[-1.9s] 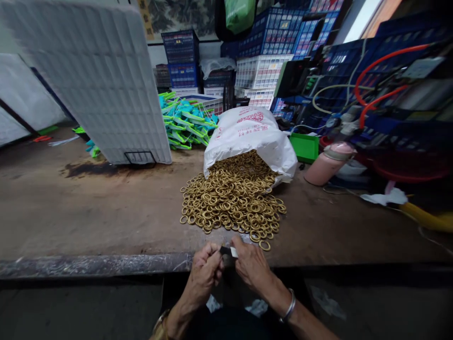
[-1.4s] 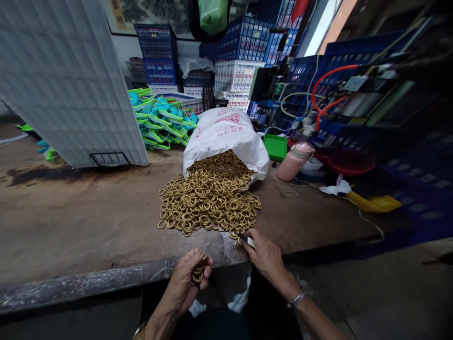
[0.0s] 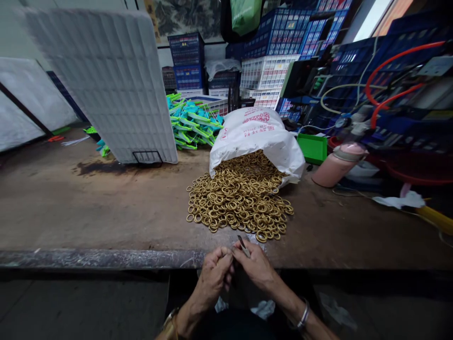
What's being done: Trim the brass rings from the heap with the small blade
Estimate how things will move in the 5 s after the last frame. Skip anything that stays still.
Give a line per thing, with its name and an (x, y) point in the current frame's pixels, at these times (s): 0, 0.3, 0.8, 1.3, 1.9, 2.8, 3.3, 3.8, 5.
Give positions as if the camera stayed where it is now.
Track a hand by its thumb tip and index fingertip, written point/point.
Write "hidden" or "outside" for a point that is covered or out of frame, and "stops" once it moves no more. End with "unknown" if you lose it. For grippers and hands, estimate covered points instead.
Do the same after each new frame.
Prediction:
small blade with white handle: (243, 246) (245, 247) (237, 257) (234, 255) (227, 229) (234, 241) (231, 240) (230, 247) (223, 228)
handful of brass rings: hidden hidden hidden hidden (212, 275) (211, 266) hidden hidden (204, 272)
left hand: (231, 252)/(232, 266) (232, 252)/(235, 263) (231, 250)/(229, 260) (230, 250)/(227, 262) (216, 251)/(220, 259) (214, 241)/(217, 245) (222, 246)/(222, 257) (219, 244)/(222, 255) (210, 250)/(213, 247)
right hand: (232, 247)/(234, 256) (234, 246)/(232, 255) (244, 265)/(232, 261) (245, 265)/(234, 256) (235, 236)/(227, 221) (224, 239)/(226, 246) (222, 237)/(227, 247) (231, 250)/(224, 250) (232, 231)/(226, 227)

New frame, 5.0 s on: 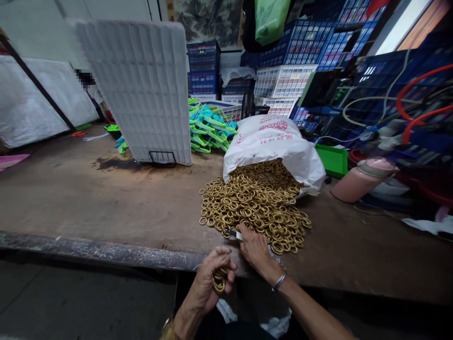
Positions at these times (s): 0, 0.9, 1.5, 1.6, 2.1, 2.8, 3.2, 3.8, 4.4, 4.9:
small blade with white handle: (236, 234) (254, 243) (253, 235) (252, 233) (251, 233) (249, 234) (255, 233) (251, 234) (241, 241) (239, 245)
handful of brass rings: (220, 279) hidden hidden hidden hidden hidden (227, 260) hidden hidden hidden
brass ring: hidden (240, 243) (241, 241) (239, 241) (239, 240) (238, 240) (240, 239) (238, 235) (235, 240) (230, 244)
left hand: (227, 256)/(228, 253) (238, 242)/(241, 239) (237, 238)/(240, 243) (237, 237)/(238, 242) (238, 236)/(237, 241) (235, 236)/(233, 242) (230, 234)/(231, 239) (234, 235)/(236, 246) (238, 239)/(237, 252) (235, 242)/(234, 254)
right hand: (245, 239)/(239, 234) (244, 241)/(247, 253) (242, 233)/(246, 246) (242, 233)/(246, 245) (241, 232)/(246, 246) (240, 231)/(243, 243) (242, 230)/(242, 239) (242, 233)/(244, 243) (250, 249)/(241, 243) (245, 251)/(237, 247)

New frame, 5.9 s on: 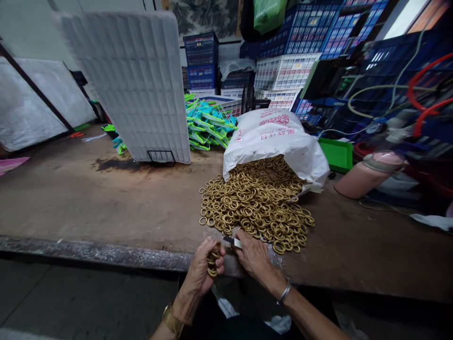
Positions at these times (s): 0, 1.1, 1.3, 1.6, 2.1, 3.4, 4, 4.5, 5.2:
small blade with white handle: (234, 242) (235, 244) (237, 243) (255, 238) (256, 238) (246, 256) (246, 229) (247, 230) (250, 260)
handful of brass rings: (212, 263) (213, 262) (219, 270) hidden hidden hidden hidden hidden hidden
left hand: (216, 239)/(217, 245) (216, 238)/(214, 245) (224, 243)/(222, 246) (243, 261)/(246, 254) (244, 252)/(243, 257) (248, 257)/(244, 268) (253, 289)/(251, 297) unknown
right hand: (240, 246)/(236, 242) (239, 249)/(235, 242) (243, 247)/(238, 242) (245, 242)/(243, 242) (242, 242)/(244, 248) (259, 260)/(249, 254) (259, 236)/(250, 221) (258, 234)/(250, 229) (249, 257)/(246, 254)

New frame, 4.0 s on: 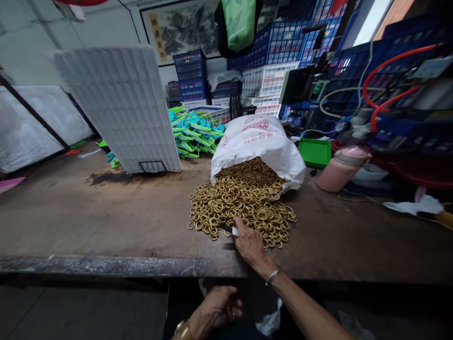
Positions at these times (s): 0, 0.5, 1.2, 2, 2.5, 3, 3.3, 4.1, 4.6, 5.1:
small blade with white handle: (231, 230) (232, 231) (233, 259) (238, 244) (241, 247) (232, 254) (233, 255) (222, 236) (231, 244) (232, 245)
brass ring: hidden hidden (225, 254) (227, 253) (227, 250) (223, 252) (224, 251) (211, 262) (208, 266) hidden
right hand: (244, 235)/(235, 222) (242, 234)/(235, 230) (232, 256)/(230, 253) (228, 245)/(231, 255) (236, 247)/(235, 255) (243, 263)/(233, 257) (242, 263)/(232, 259) (230, 238)/(227, 232) (230, 246)/(225, 242) (223, 241)/(228, 251)

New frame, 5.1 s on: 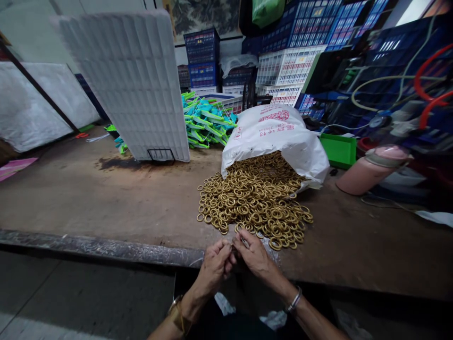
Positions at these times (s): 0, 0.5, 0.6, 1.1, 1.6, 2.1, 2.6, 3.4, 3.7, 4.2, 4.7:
small blade with white handle: (244, 242) (246, 239) (245, 243) (236, 247) (239, 230) (248, 235) (242, 242) (246, 239) (236, 249) (247, 235) (239, 238)
brass ring: (233, 246) (234, 244) (233, 244) (230, 246) (226, 257) (220, 258) hidden hidden hidden (216, 267) (214, 267)
brass ring: hidden hidden hidden hidden hidden (237, 234) (228, 243) (233, 242) (228, 245) (224, 248) (215, 264)
left hand: (231, 243)/(232, 254) (229, 243)/(231, 253) (229, 242)/(230, 252) (231, 243)/(230, 253) (227, 249)/(230, 255) (224, 242)/(225, 246) (232, 245)/(232, 253) (228, 244)/(230, 252) (230, 244)/(229, 256) (221, 245)/(226, 253) (217, 244)/(221, 252)
right hand: (236, 237)/(240, 247) (238, 238)/(239, 246) (239, 243)/(238, 250) (244, 254)/(235, 247) (246, 236)/(242, 223) (240, 232)/(238, 232) (232, 239)/(235, 245) (238, 239)/(237, 246) (243, 256)/(233, 250) (255, 242)/(249, 237) (252, 243)/(244, 236)

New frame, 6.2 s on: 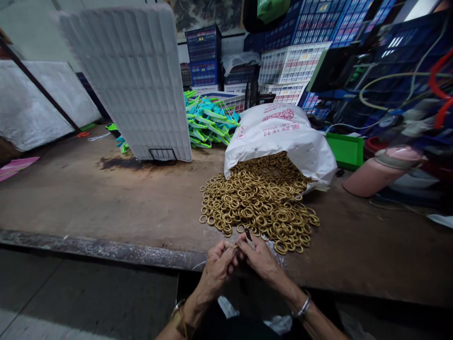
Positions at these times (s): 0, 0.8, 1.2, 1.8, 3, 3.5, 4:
small blade with white handle: (250, 240) (241, 253) (242, 236) (247, 232) (249, 240) (248, 237) (243, 247)
brass ring: (236, 246) (233, 249) (235, 254) (222, 259) hidden hidden hidden
left hand: (235, 246)/(235, 257) (233, 248)/(232, 258) (232, 255)/(235, 267) (222, 245)/(225, 251) (238, 243)/(238, 249) (236, 243)/(237, 252) (239, 243)/(233, 251)
right hand: (239, 241)/(240, 248) (249, 264)/(239, 255) (251, 242)/(246, 236) (250, 235)/(245, 234) (237, 237)/(242, 248) (238, 238)/(240, 251) (251, 256)/(240, 251)

